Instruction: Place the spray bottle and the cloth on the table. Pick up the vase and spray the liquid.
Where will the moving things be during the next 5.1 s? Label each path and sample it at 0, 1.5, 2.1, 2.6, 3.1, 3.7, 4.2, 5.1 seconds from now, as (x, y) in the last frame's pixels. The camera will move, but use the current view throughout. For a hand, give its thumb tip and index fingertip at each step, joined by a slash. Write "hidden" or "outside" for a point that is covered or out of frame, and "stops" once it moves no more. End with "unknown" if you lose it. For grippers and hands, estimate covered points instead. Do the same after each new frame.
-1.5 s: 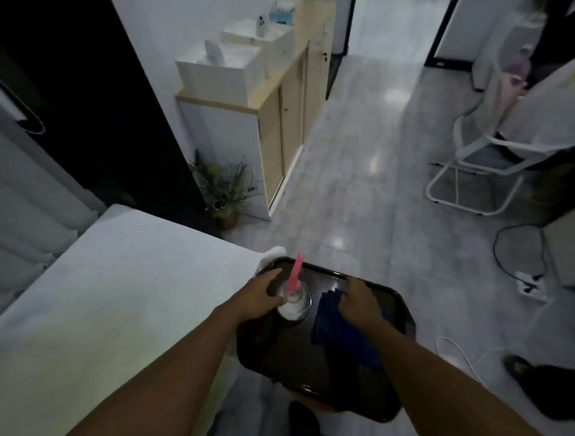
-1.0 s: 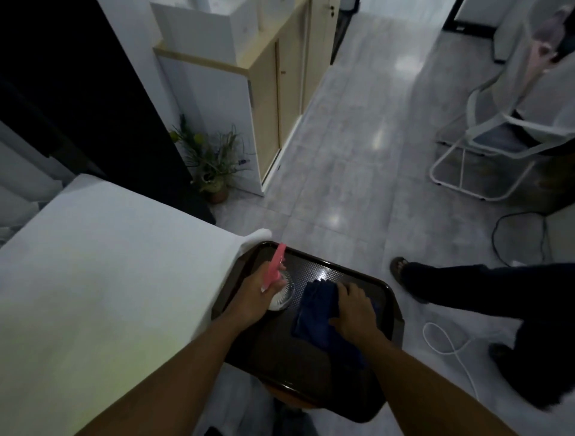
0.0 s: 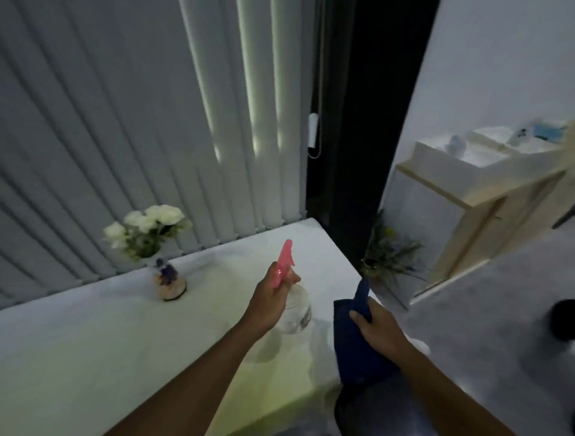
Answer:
clear spray bottle with pink trigger: (290, 295) (117, 329) (78, 299) (40, 298) outside (47, 285) (69, 300) (74, 322)
dark blue cloth: (359, 342) (155, 314) stops
painted vase with white roses: (162, 267) (112, 257) (87, 191) (79, 171) (81, 159) (75, 168) (80, 177) (137, 255)
left hand: (284, 269)/(289, 248) (120, 308)/(114, 296) (73, 249)/(88, 265) (43, 231)/(61, 254) outside/(34, 239) (44, 222)/(64, 251) (63, 243)/(89, 263) (78, 288)/(83, 277)
right hand: (345, 310)/(348, 307) (135, 263)/(153, 260) (105, 192)/(118, 186) (95, 167)/(110, 164) (95, 158)/(94, 149) (66, 156)/(92, 156) (62, 164)/(94, 162) (127, 255)/(145, 250)

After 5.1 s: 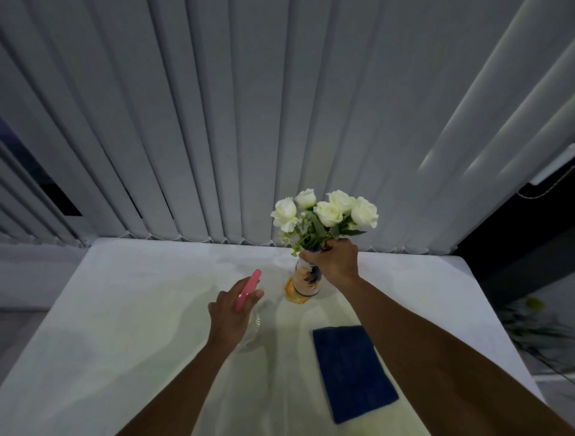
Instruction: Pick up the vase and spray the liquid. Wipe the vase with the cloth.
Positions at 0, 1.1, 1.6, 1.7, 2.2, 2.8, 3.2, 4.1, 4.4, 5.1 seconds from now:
dark blue cloth: (353, 371) (353, 371) (360, 365) (359, 365) (361, 364) (457, 274) hidden outside outside outside
painted vase with white roses: (311, 259) (303, 264) (305, 266) (305, 267) (308, 265) (324, 213) (349, 159) (373, 161) (367, 149) (380, 132)
left hand: (260, 284)/(257, 265) (270, 290)/(268, 277) (308, 276)/(293, 271) (313, 268)/(295, 259) (319, 258)/(305, 249) (338, 201)/(330, 196) (366, 133)/(358, 142) (419, 124)/(380, 148) (413, 119)/(373, 143) (430, 95)/(390, 120)
right hand: (300, 253)/(315, 253) (320, 291)/(328, 272) (356, 344)/(375, 333) (353, 345)/(374, 332) (354, 346)/(357, 342) (410, 229)/(409, 243) (378, 163)/(379, 137) (374, 182)/(408, 161) (368, 235)/(365, 197) (376, 232)/(388, 198)

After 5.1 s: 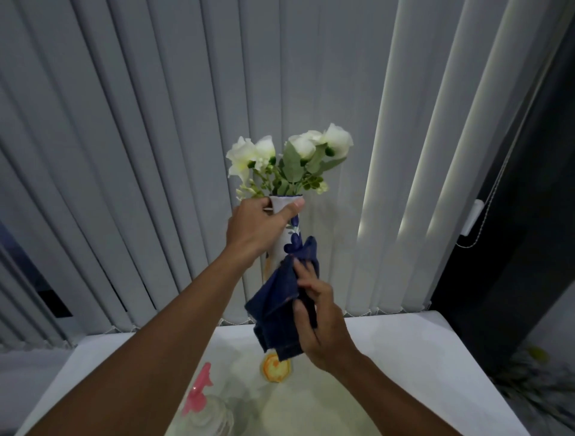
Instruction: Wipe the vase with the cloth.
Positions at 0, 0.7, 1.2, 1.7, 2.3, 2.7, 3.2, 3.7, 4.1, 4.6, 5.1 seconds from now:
dark blue cloth: (281, 304) (280, 296) (293, 294) (298, 287) (294, 290) (300, 306) (289, 281) (308, 240) (295, 279) (293, 273) (291, 304)
painted vase with white roses: (287, 220) (288, 223) (295, 224) (295, 230) (293, 226) (292, 224) (281, 218) (285, 220) (278, 209) (282, 221) (285, 210)
left hand: (302, 196)/(292, 212) (305, 200)/(297, 214) (303, 212)/(304, 213) (317, 214)/(297, 227) (304, 205)/(301, 212) (302, 205)/(294, 207) (296, 197)/(284, 195) (308, 203)/(299, 196) (293, 191)/(284, 186) (298, 203)/(292, 200) (296, 192)/(287, 189)
right hand: (293, 297)/(294, 269) (292, 266)/(304, 235) (300, 262)/(306, 240) (277, 279)/(315, 245) (310, 266)/(304, 250) (321, 277)/(307, 278) (310, 251)/(298, 244) (327, 213)/(315, 216) (296, 266)/(292, 255) (307, 248)/(297, 240) (319, 264)/(302, 266)

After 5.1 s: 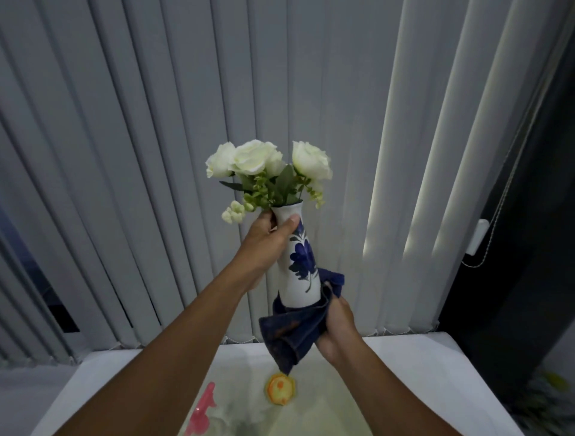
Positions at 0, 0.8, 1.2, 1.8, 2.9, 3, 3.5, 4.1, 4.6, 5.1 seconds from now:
dark blue cloth: (296, 324) (329, 317) (305, 247) (318, 269) (316, 336) (321, 336) (290, 355) (289, 354) (296, 332) (323, 384)
painted vase with white roses: (291, 229) (283, 229) (288, 233) (291, 247) (291, 265) (296, 266) (282, 256) (288, 247) (279, 253) (282, 308)
left hand: (301, 213)/(294, 209) (296, 207)/(285, 220) (303, 213)/(293, 227) (304, 230)/(299, 229) (311, 245)/(302, 243) (315, 248)/(307, 245) (298, 234)/(282, 231) (295, 238)/(292, 231) (293, 242)/(282, 249) (291, 313)/(284, 300)
right hand: (324, 283)/(308, 284) (351, 280)/(340, 287) (301, 253)/(304, 220) (307, 246)/(295, 243) (315, 260)/(303, 258) (316, 252)/(306, 247) (312, 289)/(302, 272) (317, 290)/(298, 297) (286, 312)/(297, 297) (330, 362)/(327, 336)

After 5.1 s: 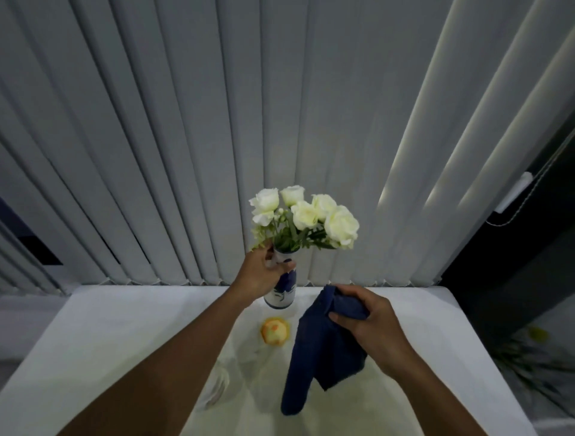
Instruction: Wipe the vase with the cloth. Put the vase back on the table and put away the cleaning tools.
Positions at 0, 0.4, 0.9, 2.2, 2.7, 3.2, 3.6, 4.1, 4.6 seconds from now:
clear spray bottle with pink trigger: (210, 379) (210, 379) (210, 379) (210, 379) (188, 380) (236, 397) outside outside outside
dark blue cloth: (324, 343) (342, 357) (334, 358) (262, 384) (259, 388) (345, 413) outside outside outside
painted vase with white roses: (283, 261) (281, 301) (279, 309) (277, 305) (277, 305) (277, 305) (277, 305) hidden hidden
left hand: (293, 265)/(284, 250) (288, 305)/(282, 288) (285, 314)/(275, 301) (258, 339)/(254, 348) (191, 399)/(201, 362) (263, 383)/(266, 378) outside outside outside
right hand: (333, 321)/(333, 294) (346, 349)/(339, 324) (333, 348)/(328, 321) (274, 385)/(284, 385) (264, 370)/(272, 373) (372, 397)/(375, 403) outside outside outside

